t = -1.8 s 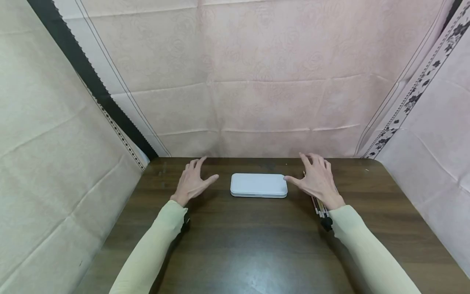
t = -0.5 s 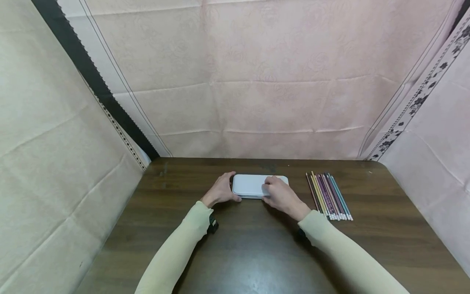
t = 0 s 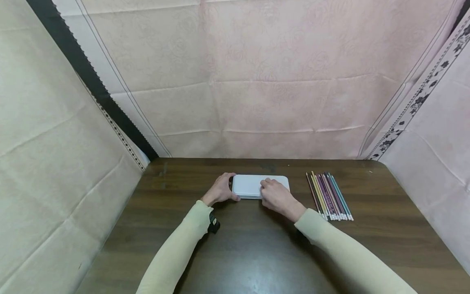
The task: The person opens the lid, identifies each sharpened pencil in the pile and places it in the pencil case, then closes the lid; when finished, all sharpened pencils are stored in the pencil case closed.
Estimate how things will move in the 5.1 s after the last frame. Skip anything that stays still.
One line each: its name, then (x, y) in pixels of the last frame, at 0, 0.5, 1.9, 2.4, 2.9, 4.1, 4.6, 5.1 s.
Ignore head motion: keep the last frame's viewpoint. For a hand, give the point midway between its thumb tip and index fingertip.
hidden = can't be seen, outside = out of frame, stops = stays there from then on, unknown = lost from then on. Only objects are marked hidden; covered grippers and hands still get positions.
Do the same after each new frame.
white pencil case lid: (261, 185) (260, 185) (259, 165) stops
right hand: (263, 194) (262, 194) (281, 157) (279, 158) (283, 159) (327, 185) (339, 195) (343, 198)

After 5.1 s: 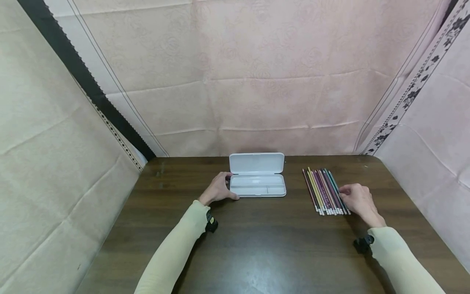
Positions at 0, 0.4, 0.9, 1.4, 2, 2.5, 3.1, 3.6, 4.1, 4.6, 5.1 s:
teal pencil: (339, 190) (341, 191) (342, 192) (335, 186) (300, 178) (272, 181) (258, 183) stops
right hand: (339, 193) (342, 194) (343, 197) (336, 191) (304, 181) (276, 181) (262, 182) (262, 183) (263, 184) (263, 182) (274, 178)

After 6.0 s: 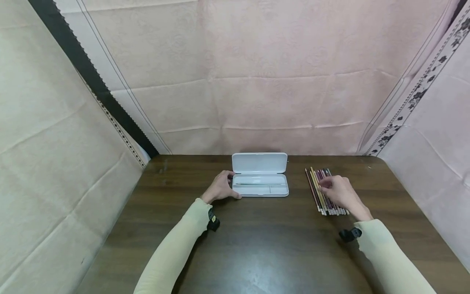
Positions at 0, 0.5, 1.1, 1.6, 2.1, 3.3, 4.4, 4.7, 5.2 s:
dark red pencil: hidden hidden (336, 191) (337, 191) (337, 191) (317, 179) (271, 180) (265, 180) (262, 181)
right hand: (317, 187) (332, 194) (336, 195) (338, 198) (338, 198) (320, 187) (276, 182) (269, 181) (266, 181)

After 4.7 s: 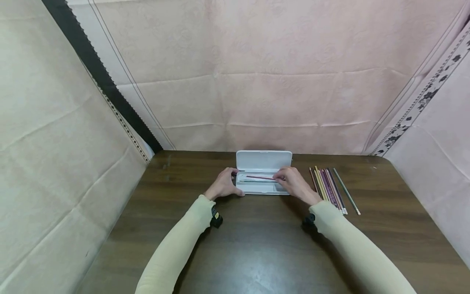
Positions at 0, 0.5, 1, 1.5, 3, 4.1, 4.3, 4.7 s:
right hand: (273, 179) (270, 180) (270, 180) (270, 180) (324, 181) (337, 197) stops

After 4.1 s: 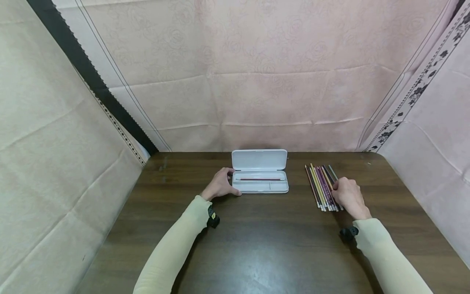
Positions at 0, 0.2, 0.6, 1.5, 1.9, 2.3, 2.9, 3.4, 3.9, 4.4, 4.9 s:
yellow pencil: (331, 187) (332, 187) (332, 187) (328, 183) (321, 180) (307, 179) (283, 178) (270, 178) (264, 177) stops
right hand: (332, 193) (333, 194) (333, 194) (329, 190) (321, 186) (309, 183) (289, 179) (275, 178) (268, 177) (264, 177) (263, 178)

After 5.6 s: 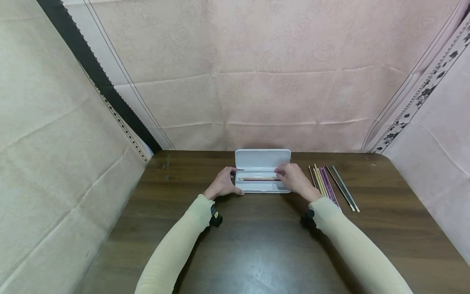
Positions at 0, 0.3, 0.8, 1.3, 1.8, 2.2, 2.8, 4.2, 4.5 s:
dark gray pencil: (340, 188) (340, 188) (340, 188) (340, 188) (340, 188) (339, 186) (340, 186) (319, 179) (310, 179)
right hand: (274, 174) (286, 174) (310, 176) (327, 188) (330, 192) (333, 193) (334, 199) (320, 187) (313, 184)

